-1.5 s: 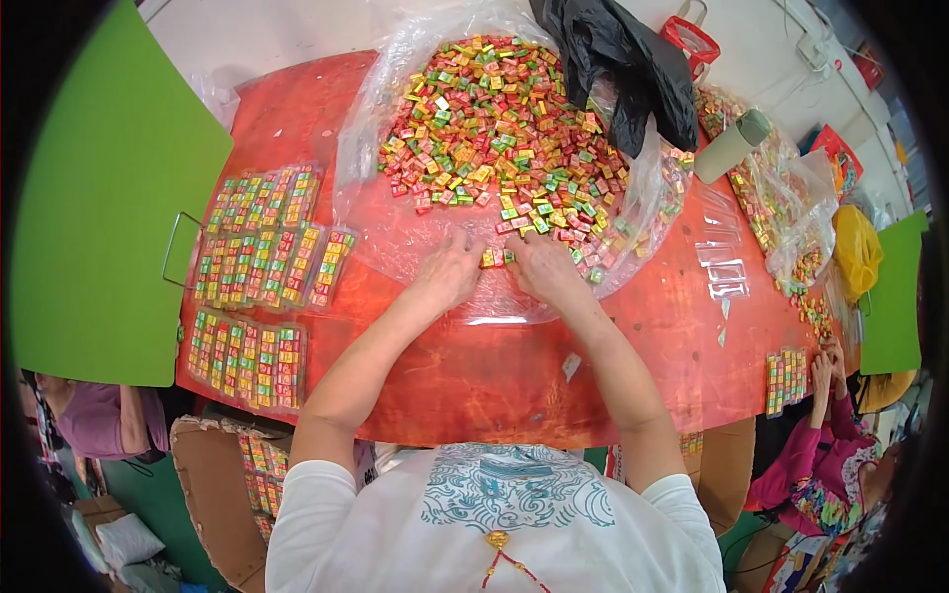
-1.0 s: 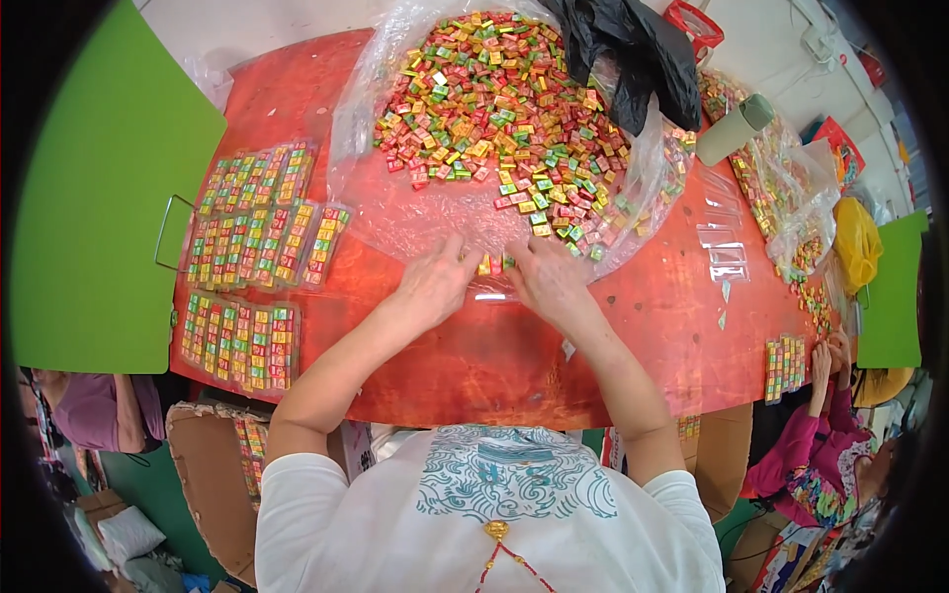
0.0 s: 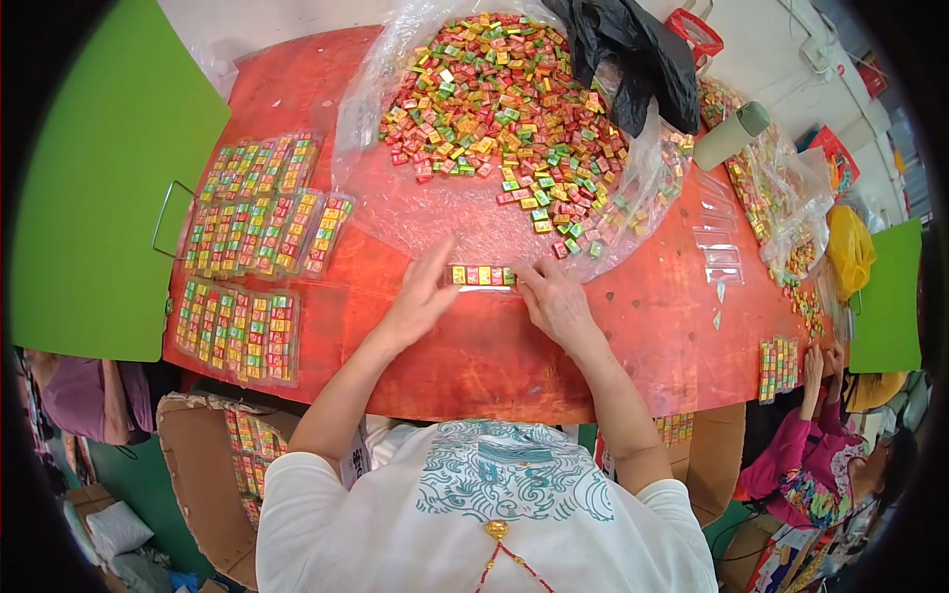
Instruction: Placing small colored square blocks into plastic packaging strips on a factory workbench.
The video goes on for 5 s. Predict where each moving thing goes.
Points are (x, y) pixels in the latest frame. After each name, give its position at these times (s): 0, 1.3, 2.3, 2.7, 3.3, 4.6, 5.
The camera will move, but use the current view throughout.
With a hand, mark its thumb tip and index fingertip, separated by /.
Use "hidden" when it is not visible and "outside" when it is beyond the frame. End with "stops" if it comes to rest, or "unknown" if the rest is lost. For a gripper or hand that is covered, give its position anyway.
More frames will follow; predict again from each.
clear plastic packaging strip: (477, 277) (457, 272) (471, 273) (483, 275) (482, 273) (326, 219) (330, 216)
row of colored blocks: (477, 276) (456, 268) (472, 270) (485, 272) (484, 271) (326, 219) (330, 216)
left hand: (461, 294)/(454, 242) (439, 284)/(444, 256) (462, 293)/(458, 247) (449, 276)/(456, 250) (449, 280)/(453, 248) (331, 238)/(327, 210) (336, 238)/(320, 205)
right hand: (524, 285)/(517, 267) (472, 290)/(464, 272) (495, 282)/(489, 264) (522, 298)/(519, 278) (474, 292)/(470, 275) (569, 265)/(565, 253) (566, 265)/(565, 255)

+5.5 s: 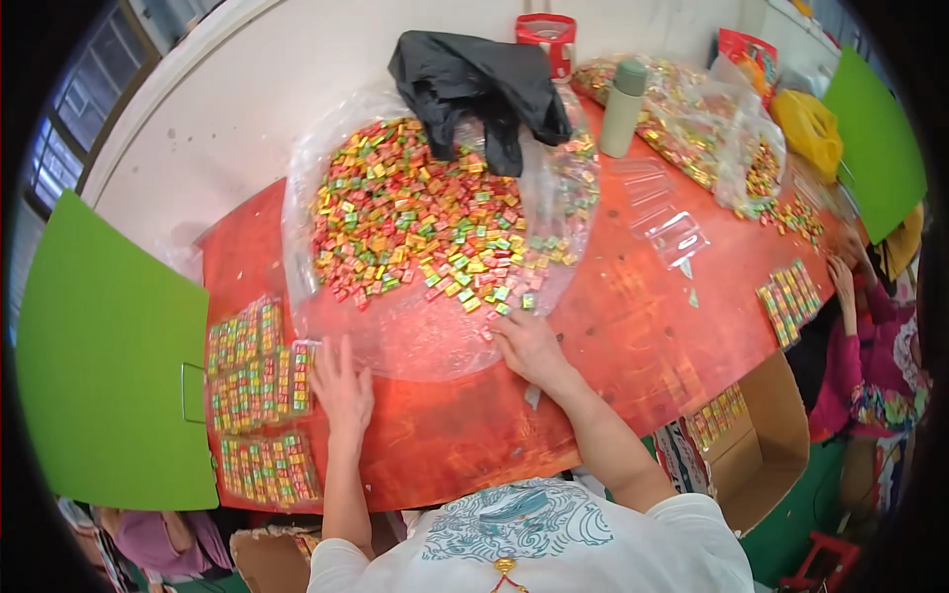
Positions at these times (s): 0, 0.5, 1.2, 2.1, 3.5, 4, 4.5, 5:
clear plastic packaging strips: (660, 215) (660, 215) (660, 215) (660, 215) (660, 215) (660, 215) (661, 210) (672, 238)
left hand: (361, 368)/(339, 334) (518, 306)/(525, 273) (431, 262)/(427, 235) (475, 243)/(467, 218) (445, 274)/(428, 247) (509, 353)/(500, 314) (510, 371)/(503, 330) (511, 376)/(505, 332)
right hand: (498, 336)/(495, 327) (537, 306)/(544, 284) (546, 298)/(547, 284) (542, 304)/(544, 292) (517, 294)/(521, 283) (543, 262)/(551, 246) (618, 188)/(630, 165) (627, 211)/(635, 195)

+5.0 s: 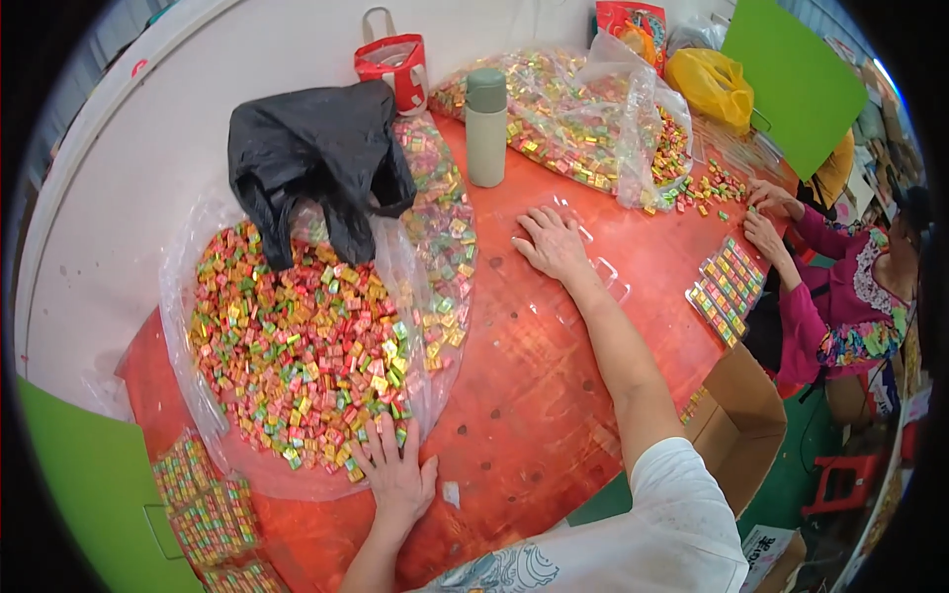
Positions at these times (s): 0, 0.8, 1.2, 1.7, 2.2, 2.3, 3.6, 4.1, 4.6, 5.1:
clear plastic packaging strip: hidden hidden hidden hidden hidden hidden hidden hidden (409, 496) (382, 501)
clear plastic packaging strip: hidden hidden hidden hidden hidden hidden hidden hidden (426, 506) (402, 507)
clear plastic packaging strip: hidden hidden hidden hidden hidden hidden hidden hidden (439, 525) (418, 525)
clear plastic packaging strip: hidden hidden hidden hidden hidden hidden hidden hidden (454, 554) (431, 553)
clear plastic packaging strips: (575, 259) (510, 378) (514, 376) (519, 373) (518, 362) (512, 367) (520, 368) (519, 349) stops
left hand: (432, 462)/(410, 422) (315, 470)/(335, 446) (215, 534)/(240, 485) (249, 494)/(286, 448) (433, 434)/(422, 394) (432, 435)/(418, 395) (571, 472)/(569, 426) (532, 500)/(539, 463) (447, 567)/(455, 541) (432, 571)/(424, 539)
right hand: (516, 243)/(523, 219) (468, 367)/(482, 343) (470, 363)/(484, 341) (476, 360)/(489, 340) (483, 351)/(499, 331) (477, 353)/(491, 333) (572, 355)/(568, 340) (539, 419)/(534, 405) (442, 506)/(425, 495) (417, 497)/(397, 489)

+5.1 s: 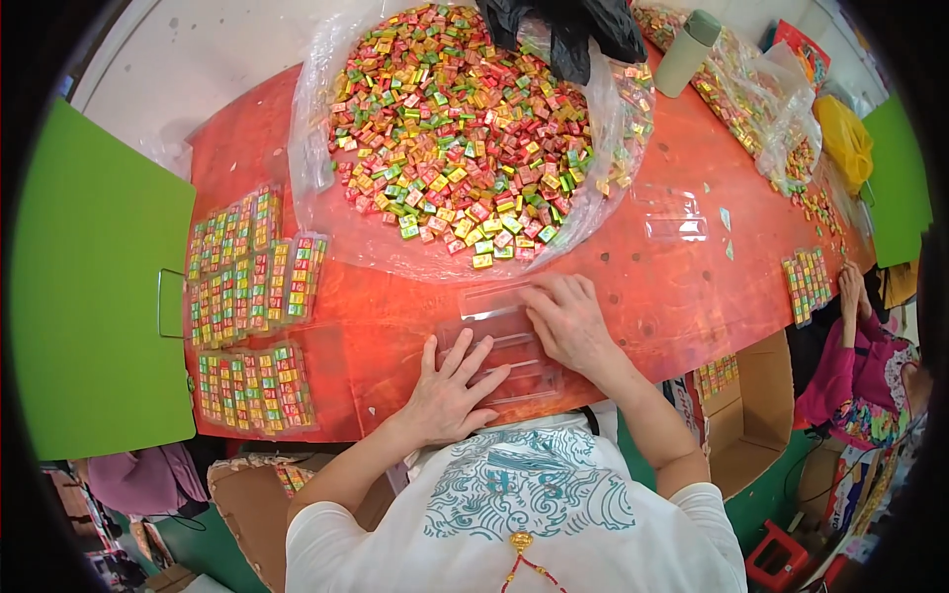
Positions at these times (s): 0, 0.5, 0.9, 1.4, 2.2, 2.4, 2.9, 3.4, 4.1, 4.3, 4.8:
clear plastic packaging strip: (501, 301) (509, 276) (497, 288) (475, 295) (454, 297) stops
left hand: (491, 412)/(505, 369) (479, 321)/(476, 281) (453, 322)/(453, 292) (460, 306)/(462, 276) (464, 262)/(458, 247) (460, 268)/(452, 257) (457, 267)/(449, 256) (454, 258)/(451, 243) (461, 283)/(461, 256) (441, 262)/(437, 240) (396, 244)/(386, 230)
right hand: (531, 314)/(521, 294) (556, 288)/(542, 273) (549, 298)/(542, 281) (521, 311)/(511, 295) (500, 276)/(496, 262) (495, 277)/(495, 264) (489, 269)/(493, 261) (502, 265)/(505, 254) (525, 253)/(527, 245) (530, 255)/(532, 247) (529, 261)/(538, 253)

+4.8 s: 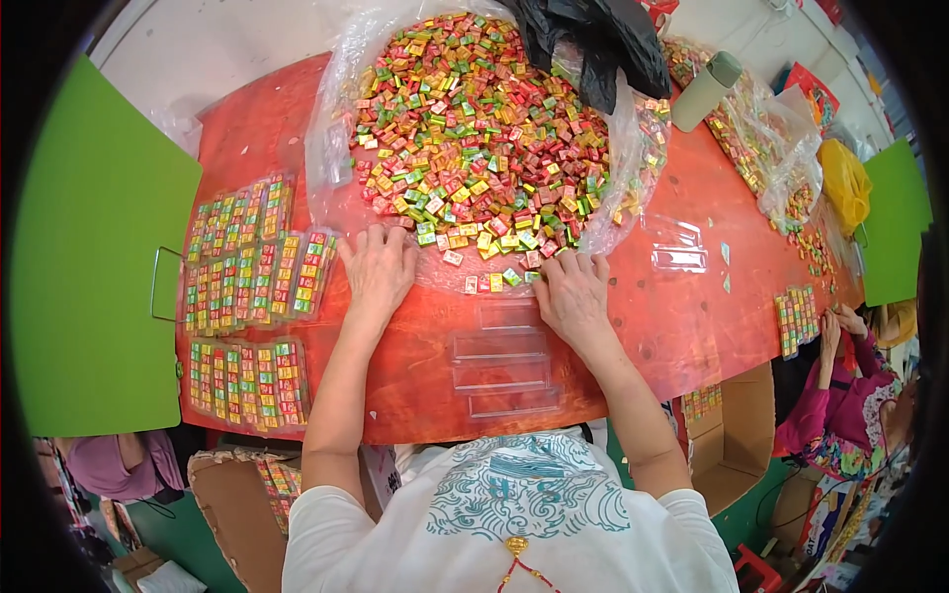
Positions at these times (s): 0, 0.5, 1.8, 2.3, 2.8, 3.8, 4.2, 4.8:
green block: hidden (424, 233) (448, 286) hidden hidden (447, 279) hidden hidden
left hand: (407, 248)/(399, 233) (423, 239)/(412, 226) (441, 295)/(440, 273) (472, 295)/(473, 264) (509, 287)/(512, 262) (439, 294)/(439, 266) (459, 295)/(459, 262) (457, 287)/(468, 261)
right hand: (539, 278)/(548, 271) (528, 272)/(541, 266) (533, 277)/(534, 268) (532, 255)/(539, 246) (533, 264)/(538, 252) (527, 281)/(528, 261) (506, 286)/(506, 268) (494, 286)/(489, 263)

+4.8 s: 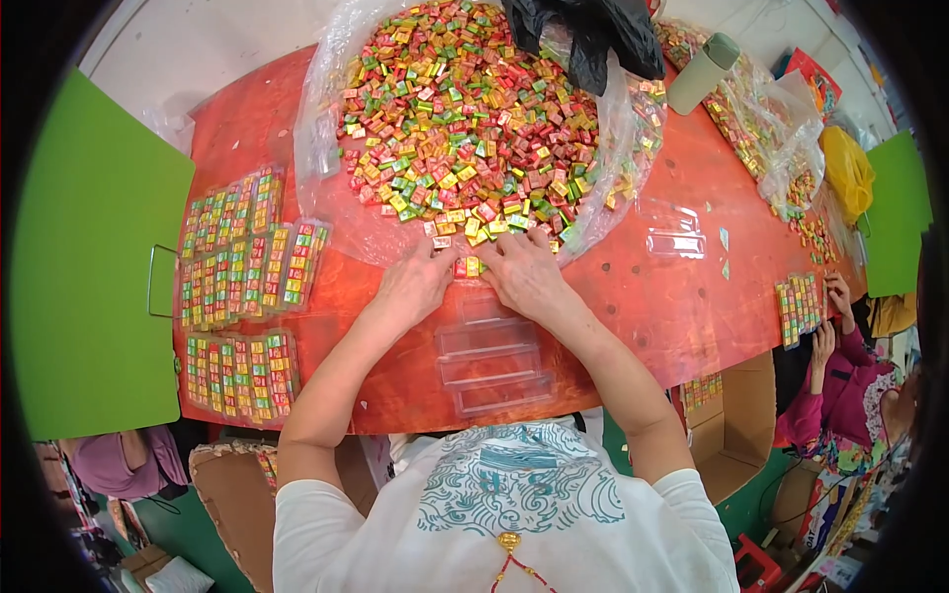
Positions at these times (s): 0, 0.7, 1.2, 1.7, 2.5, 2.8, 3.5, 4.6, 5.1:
red block: hidden hidden hidden (545, 266) (541, 265) (539, 265) hidden (541, 288) (537, 292)
left hand: (448, 276)/(458, 249) (491, 322)/(492, 283) (498, 350)/(499, 289) (532, 341)/(542, 299) (525, 342)/(535, 302) (525, 342)/(537, 302) (522, 338)/(535, 300) (519, 339)/(528, 290) (513, 332)/(519, 285)
right hand: (486, 274)/(480, 251) (544, 312)/(540, 288) (543, 309)/(543, 301) (561, 274)/(564, 267) (548, 288)/(551, 282) (546, 276)/(549, 269) (549, 253)/(555, 247) (553, 302)/(550, 288) (551, 317)/(542, 298)

